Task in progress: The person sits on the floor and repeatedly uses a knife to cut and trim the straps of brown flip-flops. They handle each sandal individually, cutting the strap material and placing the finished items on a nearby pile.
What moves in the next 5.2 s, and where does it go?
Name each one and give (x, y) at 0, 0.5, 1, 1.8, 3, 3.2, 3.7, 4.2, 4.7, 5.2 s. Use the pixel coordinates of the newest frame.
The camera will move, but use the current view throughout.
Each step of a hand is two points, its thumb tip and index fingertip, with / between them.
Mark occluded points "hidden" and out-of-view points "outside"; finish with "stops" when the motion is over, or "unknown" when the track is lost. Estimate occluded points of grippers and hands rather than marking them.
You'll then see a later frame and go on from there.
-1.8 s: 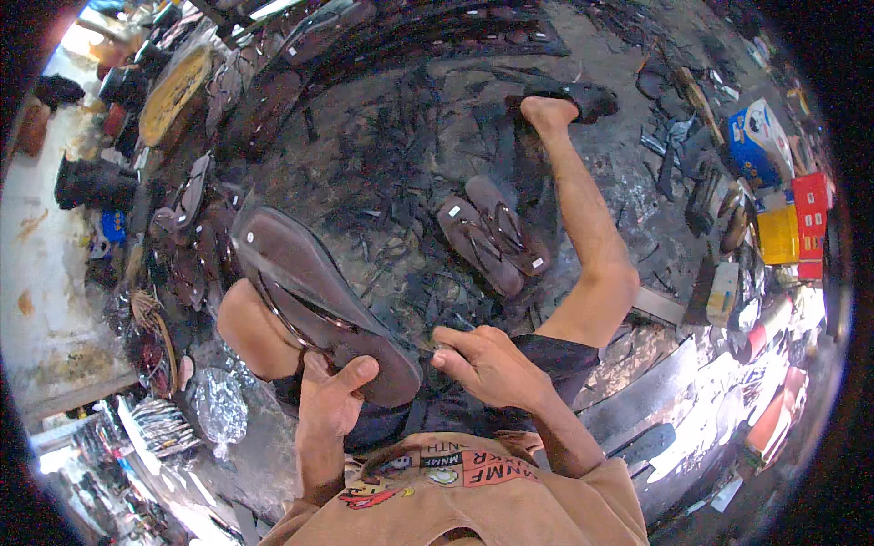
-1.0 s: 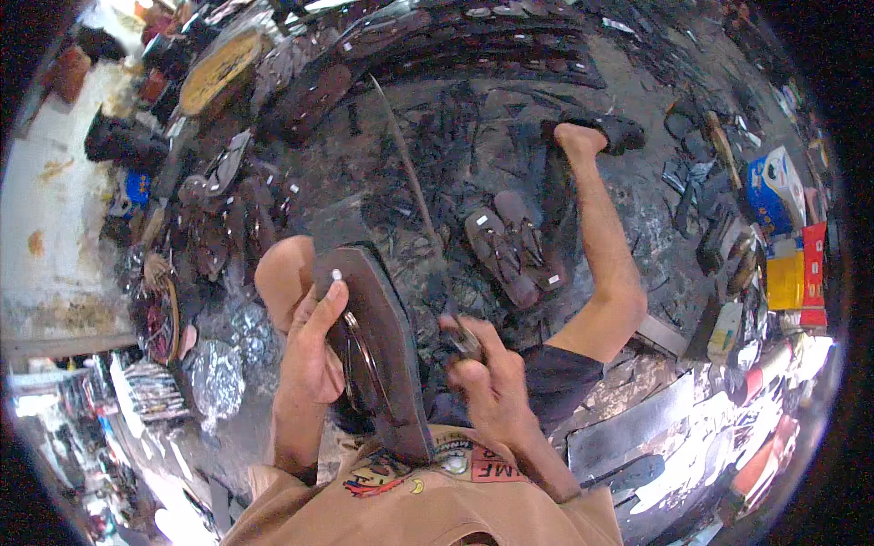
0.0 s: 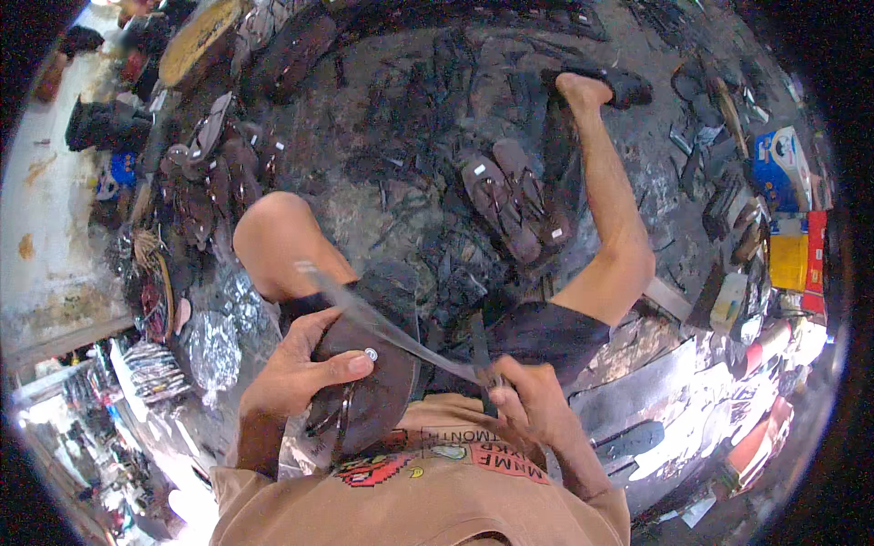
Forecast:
long-bladed knife: (407, 344) (342, 309) (442, 325) (714, 273) (517, 247) (506, 222) (481, 166) (497, 122) (487, 328) (403, 258)
brown flip-flop: (362, 385) (401, 416) (345, 243) hidden hidden hidden hidden hidden hidden hidden
brown flip-flop: (500, 209) (500, 209) (500, 209) (500, 209) (464, 180) (465, 183) (462, 177) (411, 201) (347, 369) (371, 325)
brown flip-flop: (531, 192) (531, 192) (531, 192) (531, 192) (506, 174) (508, 179) (510, 175) (521, 208) stops
left hand: (371, 357)/(370, 325) (433, 426)/(422, 402) (361, 295)/(368, 271) (491, 248)/(471, 232) (474, 191)/(470, 214) (471, 199)/(472, 220) (470, 190)/(478, 210) (401, 268)/(414, 263) (324, 250)/(351, 241) (372, 275)/(378, 258)
right hand: (488, 394)/(497, 382) (434, 355)/(434, 344) (496, 394)/(495, 380) (704, 296)/(673, 294) (516, 264)/(528, 276) (513, 260)/(516, 242) (495, 214)/(503, 198) (465, 168)/(450, 193) (481, 344)/(476, 319) (461, 322)/(478, 317)

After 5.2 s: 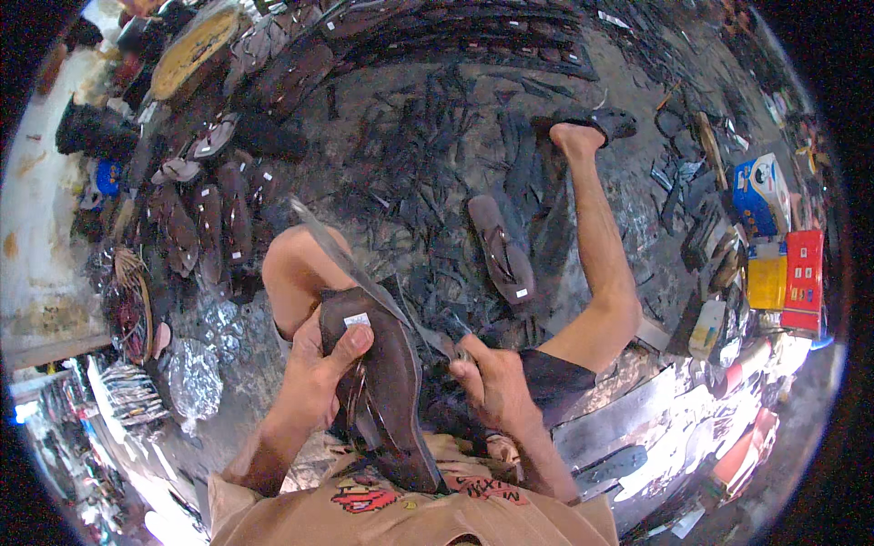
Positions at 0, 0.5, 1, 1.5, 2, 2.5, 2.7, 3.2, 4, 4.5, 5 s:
long-bladed knife: (389, 303) (542, 152) (404, 461) (648, 244) (424, 384) (364, 308) (355, 266) (403, 115) (399, 337) (418, 330) (437, 322)
brown flip-flop: (378, 386) (316, 430) (367, 485) (312, 216) (335, 301) (347, 302) (352, 301) (348, 326) (364, 394) (347, 374) (345, 277)
left hand: (366, 327)/(368, 308) (340, 443)/(333, 344) (382, 487)/(375, 453) (225, 307)/(197, 280) (380, 361)/(375, 328) (399, 381)/(370, 327) (398, 384)/(378, 341) (383, 405)/(352, 369) (364, 328)/(374, 311) (326, 330)/(356, 295) (353, 295)/(363, 272)
right hand: (447, 365)/(462, 359) (567, 277)/(522, 286) (488, 502)/(480, 468) (596, 316)/(567, 312) (481, 447)/(488, 441) (447, 363)/(457, 351) (427, 334)/(437, 329) (399, 166)/(378, 200) (465, 385)/(484, 374) (446, 291)/(449, 291) (480, 395)/(493, 380)

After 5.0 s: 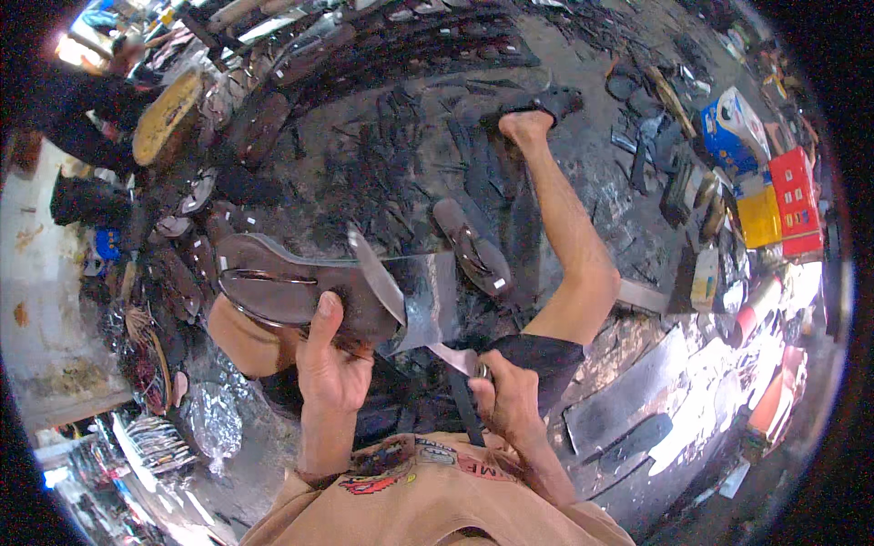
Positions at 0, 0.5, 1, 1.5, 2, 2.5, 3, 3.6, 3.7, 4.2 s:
long-bladed knife: (410, 321) (574, 302) (697, 278) (591, 186) (401, 308) (301, 226) (422, 427) (496, 244) (506, 214) (436, 390)
brown flip-flop: (311, 289) (341, 322) hidden hidden hidden hidden hidden hidden hidden hidden
brown flip-flop: (471, 246) (471, 246) (471, 246) (477, 228) (357, 382) (358, 380) (356, 445) (329, 369) (298, 198) (314, 303)
left hand: (318, 303)/(328, 283) (386, 378)/(367, 344) (481, 245)/(494, 216) (505, 276)/(483, 273) (329, 329)/(342, 312) (339, 324)/(345, 305) (354, 431)/(352, 399) (330, 367)/(334, 323) (274, 314)/(258, 263) (352, 344)/(351, 324)
right hand: (461, 383)/(475, 368) (418, 348)/(419, 332) (672, 315)/(637, 302) (526, 262)/(533, 244) (461, 378)/(455, 362) (385, 283)/(393, 288) (491, 460)/(491, 446) (432, 273)/(427, 287) (509, 246)/(490, 267) (477, 443)/(489, 431)

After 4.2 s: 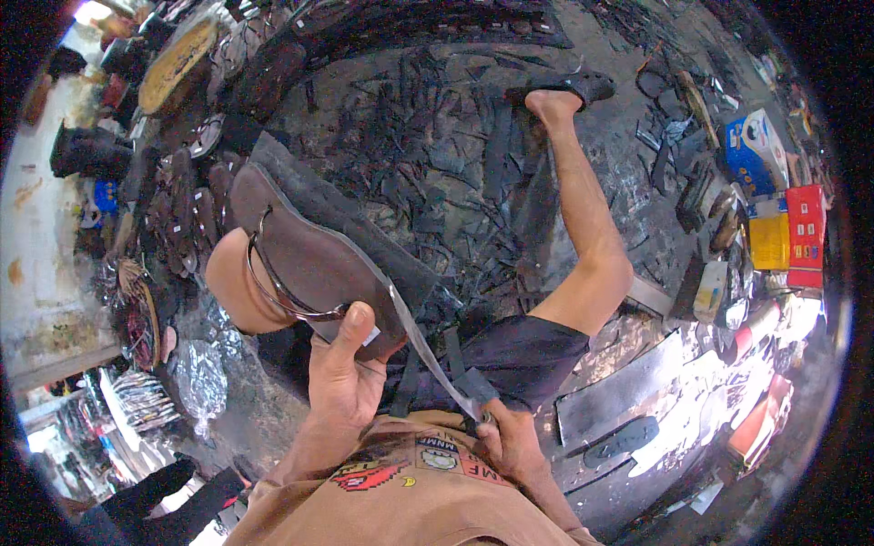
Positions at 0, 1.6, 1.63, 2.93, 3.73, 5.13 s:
long-bladed knife: (434, 366) (364, 148) (368, 173) (498, 176) (412, 302) hidden
brown flip-flop: (314, 262) (330, 334) (327, 345) (131, 134) (299, 235) (334, 321)
left hand: (354, 310)/(354, 288) (275, 270)/(294, 251) (273, 271)/(296, 258) (175, 230)/(173, 201) (320, 239)/(329, 219) (372, 389)/(352, 336)
right hand: (471, 426)/(483, 414) (386, 291)/(393, 255) (405, 317)/(410, 288) (494, 182)/(487, 189) (452, 365)/(463, 355) (380, 224)/(390, 229)

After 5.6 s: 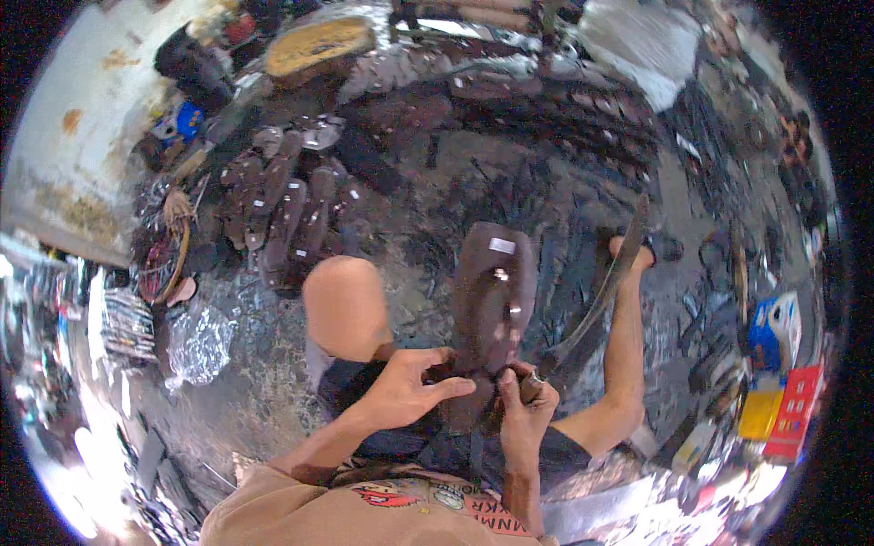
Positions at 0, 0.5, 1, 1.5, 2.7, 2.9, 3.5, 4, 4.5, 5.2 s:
long-bladed knife: (594, 311) (605, 318) (587, 94) (589, 131) (609, 426) (645, 460) (585, 408) (490, 330) (513, 186) (512, 363)
brown flip-flop: (412, 113) (412, 113) (412, 113) (395, 159) (466, 177) (484, 190) (416, 225) (406, 240) (384, 224) (434, 249)
long rubber sheet with flip-flops: (526, 98) (526, 98) (548, 87) (544, 110) (643, 303) (650, 309) (621, 312) stops
left hand: (472, 386)/(473, 366) (336, 175)/(326, 172) (354, 209)/(354, 181) (445, 155)/(455, 150) (554, 226)/(532, 223) (570, 233)/(548, 232) (489, 225)/(483, 232) (497, 244)/(497, 267) (483, 259)/(483, 265) (482, 271)/(468, 265)
right hand: (498, 379)/(506, 370) (581, 305)/(574, 305) (557, 92)/(561, 110) (580, 115)/(577, 111) (594, 459)/(588, 458) (611, 478)/(620, 478) (564, 418)/(573, 408) (481, 362)/(483, 368) (492, 243)/(480, 241) (514, 430)/(516, 419)

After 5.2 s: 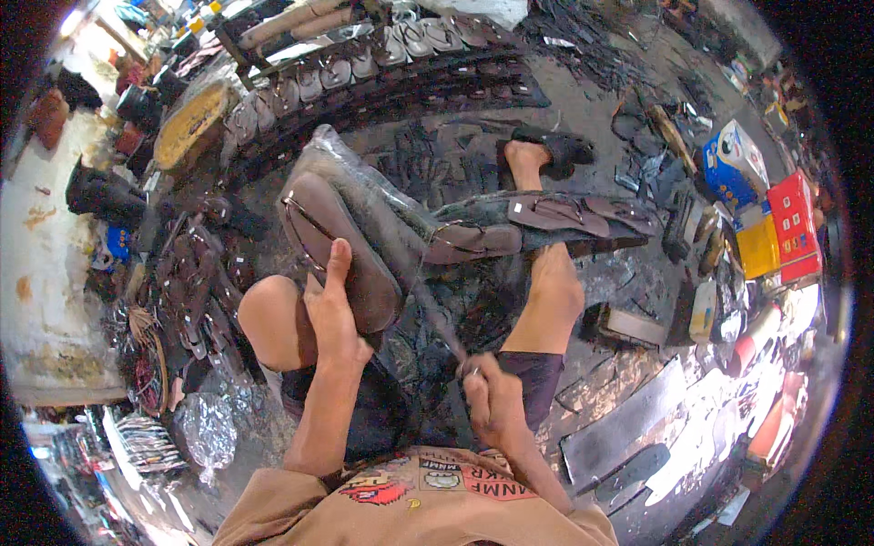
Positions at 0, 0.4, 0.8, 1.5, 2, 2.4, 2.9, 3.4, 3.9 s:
long-bladed knife: (434, 317) (415, 345) (387, 301) (340, 226) (409, 240) (417, 401) (382, 189) (409, 452) (499, 294)
brown flip-flop: (339, 250) (344, 268) (339, 279) (302, 309) (337, 394) (364, 392) (309, 349) (347, 467) (290, 256)
left hand: (344, 248)/(345, 248) (356, 268)/(341, 263) (362, 293)/(327, 281) (327, 366)/(299, 332) (283, 311)/(280, 283) (327, 329)/(339, 318) (311, 311)/(310, 279) (366, 450)/(364, 425) (316, 338)/(302, 309)
right hand: (468, 379)/(469, 367) (460, 403)/(473, 397) (422, 342)/(427, 336) (331, 245)/(335, 266) (426, 377)/(426, 356) (463, 448)/(472, 438) (403, 271)/(394, 277) (471, 474)/(485, 465) (495, 321)/(474, 333)

